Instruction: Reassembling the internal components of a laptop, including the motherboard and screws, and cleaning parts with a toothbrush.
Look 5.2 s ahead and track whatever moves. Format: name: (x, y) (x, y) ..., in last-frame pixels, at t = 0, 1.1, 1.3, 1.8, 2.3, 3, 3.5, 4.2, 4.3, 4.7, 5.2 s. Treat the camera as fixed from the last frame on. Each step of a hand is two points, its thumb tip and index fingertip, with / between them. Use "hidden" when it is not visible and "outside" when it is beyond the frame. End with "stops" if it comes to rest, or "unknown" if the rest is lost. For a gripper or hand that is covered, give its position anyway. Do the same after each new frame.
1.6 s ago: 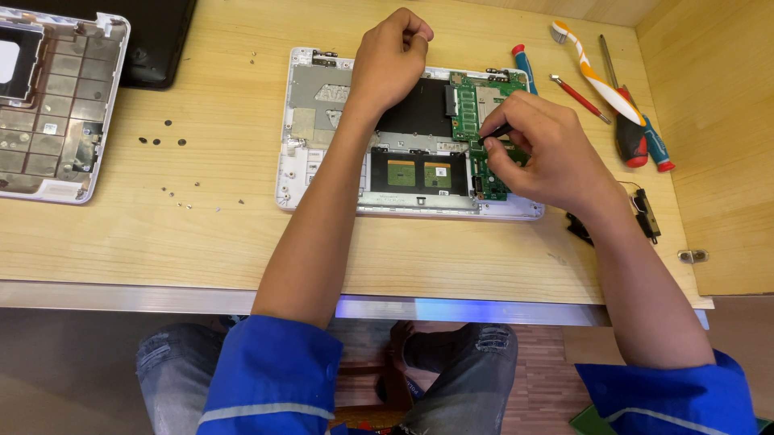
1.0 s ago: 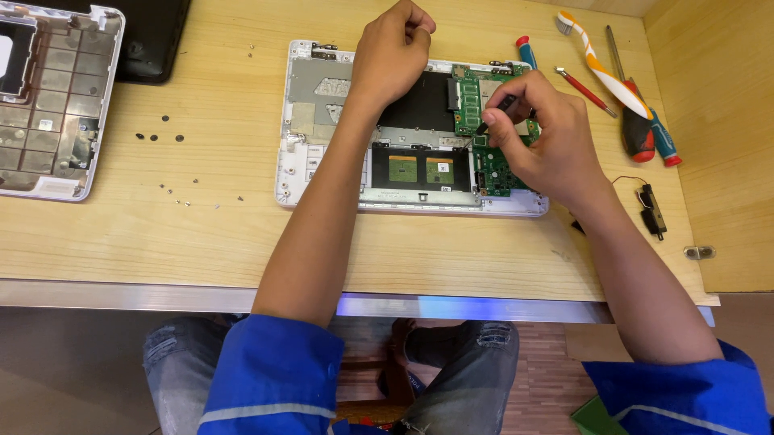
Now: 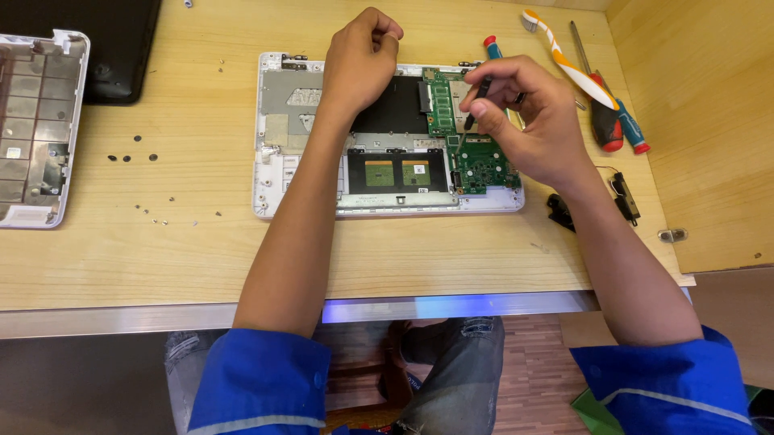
small black precision screwdriver: (478, 101) (524, 40) (525, 40) (522, 39) (519, 28) (512, 29) (522, 32) (508, 42) (507, 42) (530, 31) (552, 13)
left hand: (388, 37)/(397, 39) (390, 47)/(400, 46) (390, 47)/(400, 47) (390, 49)/(400, 49) (391, 49)/(400, 51) (391, 50)/(400, 50) (389, 51)/(399, 51) (405, 57)/(407, 52) (401, 59)/(401, 54) (296, 41)/(299, 43) (240, 75)/(258, 68)
right hand: (470, 103)/(471, 82) (526, 34)/(524, 28) (525, 35)/(522, 30) (524, 35)/(519, 35) (527, 26)/(521, 8) (514, 22)/(501, 6) (521, 27)/(520, 13) (500, 54)/(504, 16) (503, 52)/(507, 16) (526, 39)/(529, 6) (531, 15)/outside

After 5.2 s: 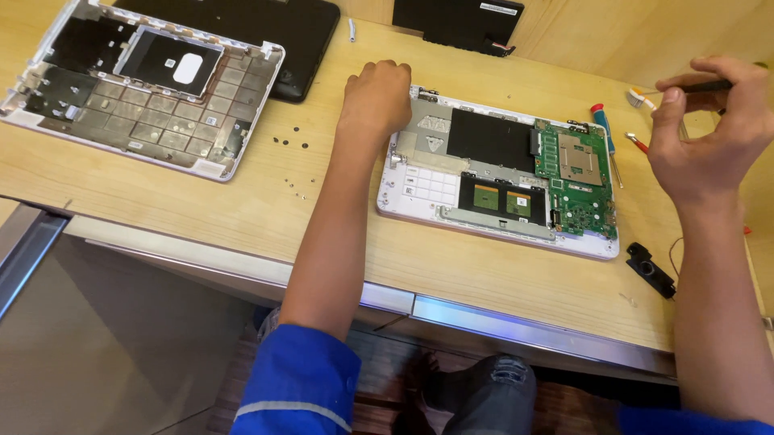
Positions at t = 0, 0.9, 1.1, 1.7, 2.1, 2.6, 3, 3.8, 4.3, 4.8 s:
small black precision screwdriver: (695, 87) (466, 71) (463, 74) (458, 74) (451, 77) (450, 77) (449, 76) (453, 75) (459, 71) (482, 64)
white laptop chassis with green motherboard: (498, 170) (512, 178) stops
left hand: (383, 98)/(397, 96) (423, 93)/(425, 100) (421, 93)/(426, 100) (463, 61)/(477, 49) (466, 62)/(455, 66) (459, 57)/(472, 56) (464, 62)/(471, 59) (484, 77)/(447, 78) (472, 74)/(457, 70) (443, 87)/(445, 92)
right hand: (672, 86)/(693, 63) (455, 82)/(460, 76) (452, 84)/(458, 78) (458, 90)/(451, 83) (449, 84)/(448, 76) (451, 83)/(450, 63) (454, 81)/(458, 56) (453, 92)/(457, 61) (451, 91)/(461, 58) (470, 70)/(483, 49)

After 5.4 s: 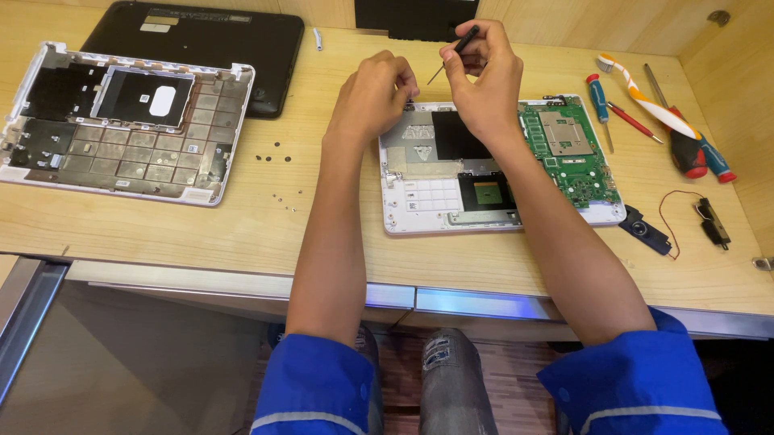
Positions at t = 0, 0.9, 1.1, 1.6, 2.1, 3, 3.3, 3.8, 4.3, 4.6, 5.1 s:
small black precision screwdriver: (460, 46) (417, 69) (418, 70) (417, 70) (404, 65) (408, 60) (406, 60) (417, 64) stops
left hand: (398, 89)/(407, 97) (362, 68)/(355, 74) (373, 71)/(371, 77) (384, 60)/(387, 67) (409, 49)/(423, 39) (424, 55)/(417, 51) (431, 60)/(407, 54) (423, 53)/(441, 29) (436, 62)/(405, 59) (419, 55)/(431, 47) (432, 61)/(413, 52)
right hand: (447, 51)/(458, 34) (411, 81)/(405, 59) (410, 81)/(405, 60) (410, 83)/(402, 58) (407, 79)/(410, 60) (410, 83)/(417, 56) (410, 87)/(417, 52) (420, 84)/(425, 37) (417, 84)/(415, 45) stops

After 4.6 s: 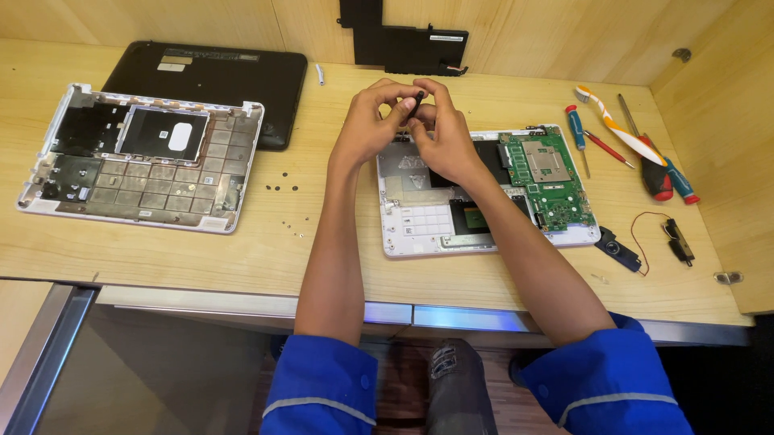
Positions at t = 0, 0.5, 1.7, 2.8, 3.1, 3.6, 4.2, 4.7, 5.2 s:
small black precision screwdriver: (415, 105) (410, 105) (419, 107) (418, 121) (417, 118) (417, 103) (418, 108) stops
left hand: (413, 101)/(423, 93) (424, 106)/(407, 98) (419, 112)/(421, 101) (428, 123)/(414, 115) (426, 121)/(413, 115) (420, 108)/(418, 105) (415, 110)/(418, 103) stops
right hand: (413, 120)/(413, 85) (408, 122)/(410, 90) (413, 126)/(413, 91) (410, 146)/(415, 111) (408, 142)/(414, 106) (415, 128)/(421, 98) stops

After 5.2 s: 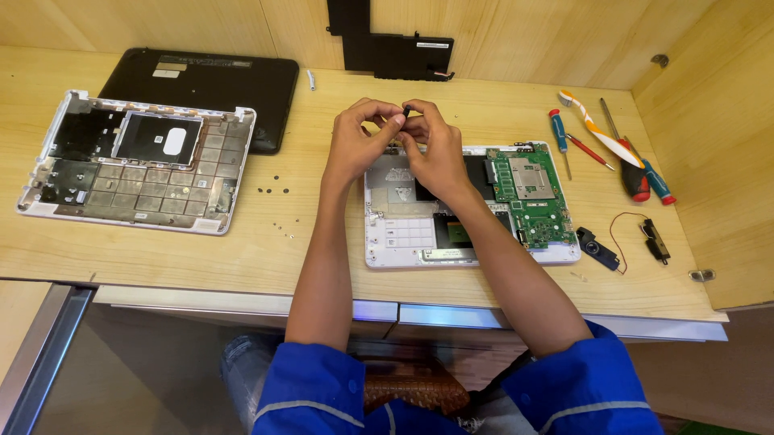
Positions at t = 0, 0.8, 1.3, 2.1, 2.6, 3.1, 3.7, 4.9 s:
small black precision screwdriver: (405, 116) (402, 119) (398, 122) (412, 116) (420, 110) stops
left hand: (401, 119)/(402, 112) (400, 122)/(405, 112) (412, 129)/(406, 121) (399, 115)/(386, 109) (386, 151)/(383, 152) (385, 151)/(381, 152) (383, 151)/(376, 145) (330, 142)/(341, 146)
right hand: (401, 136)/(404, 106) (399, 140)/(404, 106) (398, 142)/(397, 111) (405, 130)/(413, 97) (409, 123)/(421, 98) stops

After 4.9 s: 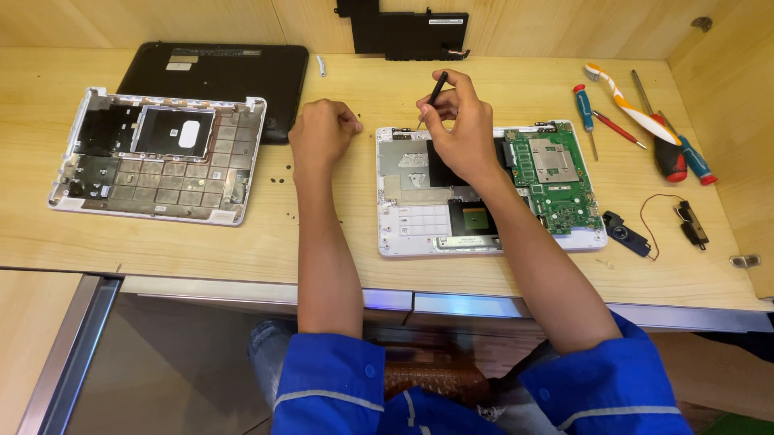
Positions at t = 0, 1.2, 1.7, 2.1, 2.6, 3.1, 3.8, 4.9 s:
small black precision screwdriver: (434, 93) (563, 58) (581, 81) (593, 88) (583, 100) (580, 105) (584, 104) (590, 101)
left hand: (342, 127)/(354, 131) (405, 135)/(406, 130) (404, 131)/(411, 126) (404, 127)/(411, 121) (403, 127)/(410, 122) (470, 100)/(479, 90) (589, 92)/(607, 88) (591, 94)/(605, 85)
right hand: (425, 106)/(435, 79) (550, 71)/(555, 56) (573, 99)/(576, 83) (582, 106)/(587, 86) (573, 115)/(576, 99) (573, 119)/(570, 110) (575, 120)/(576, 109) (582, 106)/(584, 103)

